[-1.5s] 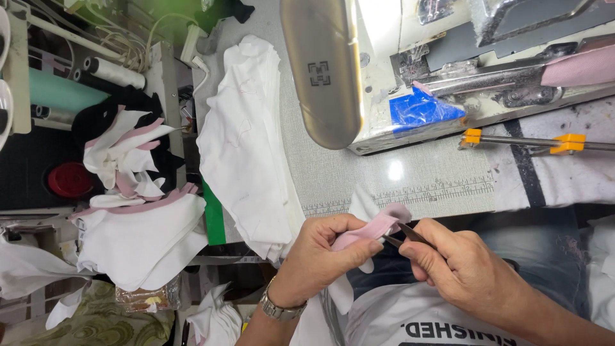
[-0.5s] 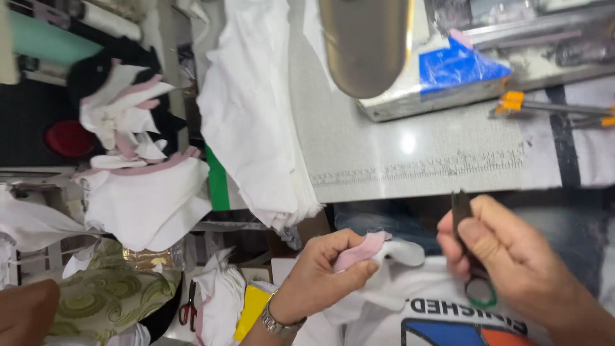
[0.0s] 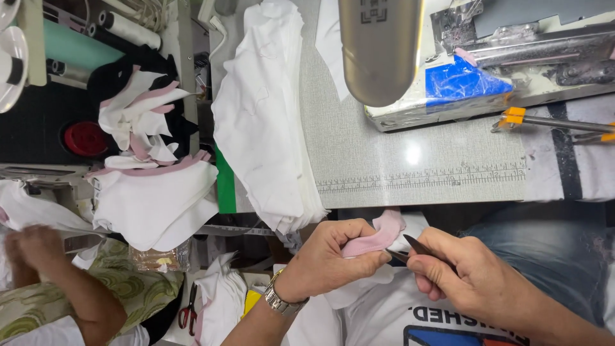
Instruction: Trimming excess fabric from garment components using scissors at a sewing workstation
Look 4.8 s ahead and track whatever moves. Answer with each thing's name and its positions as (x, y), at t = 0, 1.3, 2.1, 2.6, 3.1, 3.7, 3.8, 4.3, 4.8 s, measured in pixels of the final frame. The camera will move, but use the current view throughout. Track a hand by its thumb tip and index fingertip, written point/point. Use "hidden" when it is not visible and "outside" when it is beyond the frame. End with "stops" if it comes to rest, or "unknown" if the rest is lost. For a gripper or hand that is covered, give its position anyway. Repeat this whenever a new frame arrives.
white fabric piece with pink trim: (375, 242) (393, 268) (348, 183) (375, 167) (388, 162) (399, 156) (401, 153) (381, 155) (370, 144)
dark thread snips with green ring: (423, 254) hidden (422, 166) (467, 222) (550, 191) (467, 197) (503, 190) (491, 237) (455, 256)
left hand: (387, 256)/(377, 256) (398, 303)/(375, 307) (277, 163)/(288, 158) (381, 163)/(385, 192) (377, 162)/(382, 164) (419, 182)/(401, 168) (419, 180)/(395, 164) (410, 175)/(369, 151) (386, 155)/(342, 144)
right hand: (412, 260)/(428, 278) (436, 266)/(408, 266) (375, 170)/(373, 164) (415, 220)/(415, 208) (495, 168)/(507, 135) (432, 183)/(427, 183) (451, 185)/(451, 198) (427, 240)/(435, 250) (394, 246)/(399, 257)

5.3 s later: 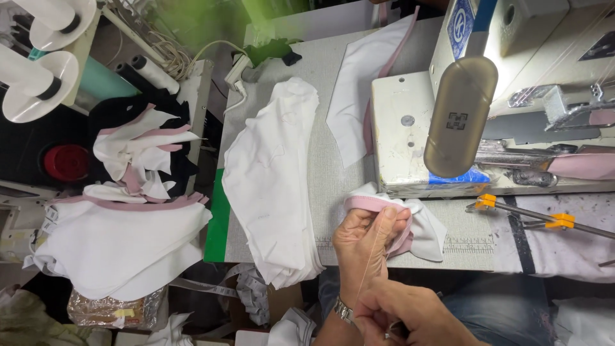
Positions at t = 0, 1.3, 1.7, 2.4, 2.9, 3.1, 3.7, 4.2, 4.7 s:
white fabric piece with pink trim: (389, 210) (385, 215) (374, 227) (386, 213) (387, 214) (386, 216) (375, 216) (360, 225) (379, 205)
dark thread snips with green ring: (394, 330) (477, 227) (449, 247) (430, 249) (430, 245) (431, 246) (463, 260) (454, 258) (402, 298)
left hand: (392, 208)/(394, 214) (400, 233)/(402, 226) (396, 241)/(392, 236) (389, 229)/(395, 220) (397, 236)/(397, 226) (398, 238)/(400, 231) (395, 233)/(400, 227) (379, 233)/(379, 230) (403, 217)/(395, 210)
right hand: (369, 326)/(374, 330) (466, 241)/(450, 232) (410, 242)/(408, 250) (419, 252)/(401, 238) (412, 245)/(400, 239) (409, 245)/(401, 253) (425, 244)/(420, 243) (409, 258)/(411, 269) (382, 305)/(381, 304)

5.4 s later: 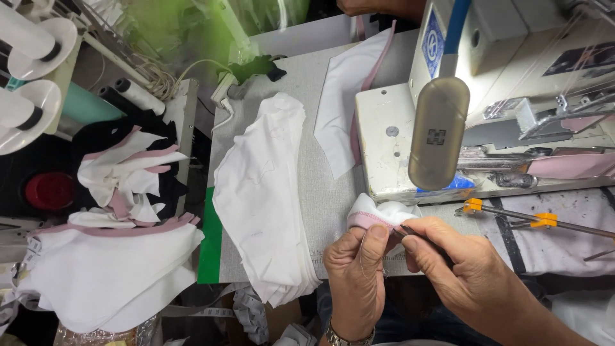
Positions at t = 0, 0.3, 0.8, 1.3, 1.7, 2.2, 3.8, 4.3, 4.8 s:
white fabric piece with pink trim: (378, 213) (381, 215) (397, 205) (403, 209) (412, 222) (408, 211) (357, 217) (346, 194) (358, 197)
dark thread snips with green ring: (428, 245) (432, 242) (454, 235) (462, 237) (457, 238) (452, 239) hidden hidden hidden
left hand: (383, 228)/(382, 253) (392, 230)/(395, 241) (396, 212)/(407, 235) (408, 220)/(422, 236) (420, 237)/(420, 262) (404, 222)/(420, 227) (378, 215)/(377, 216) (364, 207)/(338, 182) (365, 204)/(360, 197)
right hand: (409, 246)/(397, 237) (411, 241)/(397, 240) (430, 240)/(412, 223) (435, 234)/(431, 250) (507, 184)/(491, 182) (430, 237)/(418, 245) outside unknown

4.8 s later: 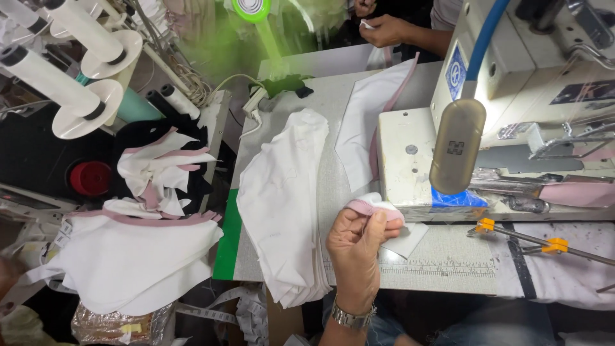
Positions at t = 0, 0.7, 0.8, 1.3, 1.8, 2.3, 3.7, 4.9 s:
white fabric piece with pink trim: (377, 208) (392, 212) (391, 212) (393, 226) (292, 208) (376, 221) (384, 238) (367, 232)
dark thread snips with green ring: hidden (437, 242) (437, 241) (503, 231) (454, 235) (461, 252) (450, 256) (503, 256)
left hand: (383, 214)/(379, 207) (406, 232)/(410, 233) (406, 233)/(411, 234) (407, 244)/(408, 257) (330, 218)/(337, 210) (372, 226)/(392, 221) (402, 243)/(403, 239) (374, 232)/(388, 228)
right hand: (378, 345)/(379, 344) (425, 244)/(407, 237) (427, 243)/(409, 242) (498, 202)/(476, 205) (430, 236)/(422, 236) (423, 241)/(417, 242) (416, 250)/(425, 272) (463, 258)/(454, 272)

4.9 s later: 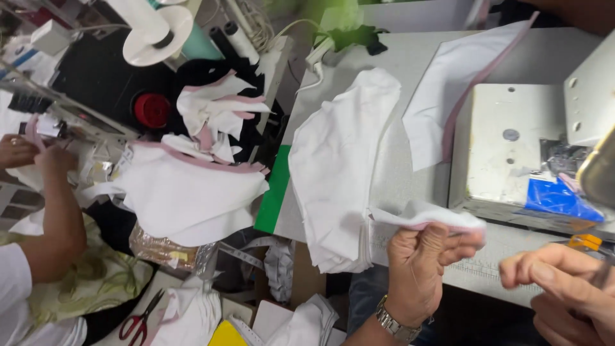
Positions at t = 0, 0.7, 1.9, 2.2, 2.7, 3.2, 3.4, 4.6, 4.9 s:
white fabric piece with pink trim: (432, 219) (444, 214) (468, 220) (469, 223) (477, 232) (450, 245) (453, 243) (481, 224) (480, 225)
dark thread snips with green ring: (598, 281) hidden (515, 264) (523, 268) (574, 304) (536, 285) (544, 295) (516, 266) (524, 266)
left hand: (443, 221)/(458, 220) (460, 227)/(462, 229) (465, 232)/(479, 249) (473, 240)/(447, 273) (481, 248)/(493, 266) (481, 267)/(482, 258) (487, 272)/(485, 260) (473, 232)/(480, 257) (484, 243)/(489, 264)
right hand: (540, 270)/(522, 283) (396, 334)/(378, 341) (491, 259)/(477, 260) (498, 262)/(490, 272) (538, 295)/(526, 295) (485, 267)/(482, 276) (492, 275)/(489, 282) (513, 273)/(485, 262) (506, 265)/(484, 258)

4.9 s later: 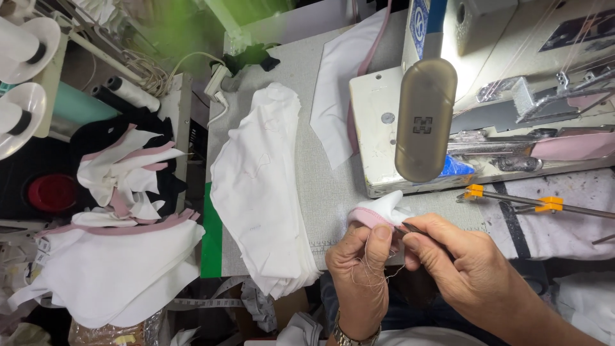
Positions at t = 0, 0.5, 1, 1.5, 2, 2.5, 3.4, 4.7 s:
white fabric piece with pink trim: (379, 212) (386, 220) (390, 216) (391, 222) (374, 229) (373, 234) (386, 211) (391, 214)
dark thread snips with green ring: (425, 236) (432, 242) (438, 248) (449, 250) (459, 252) (462, 253) (426, 241) (431, 241)
left hand: (385, 228)/(397, 245) (399, 239)/(396, 253) (393, 236)/(400, 249) (402, 244)/(403, 257) (408, 249)/(405, 241) (407, 244)/(400, 233) (372, 219)/(393, 230) (385, 231)/(397, 238)
right hand: (409, 241)/(394, 240) (438, 220)/(432, 220) (423, 254)/(408, 262) (490, 211)/(474, 207) (409, 251)/(413, 255) (414, 249)/(408, 255) (425, 250)/(416, 270) (431, 252)/(407, 246)

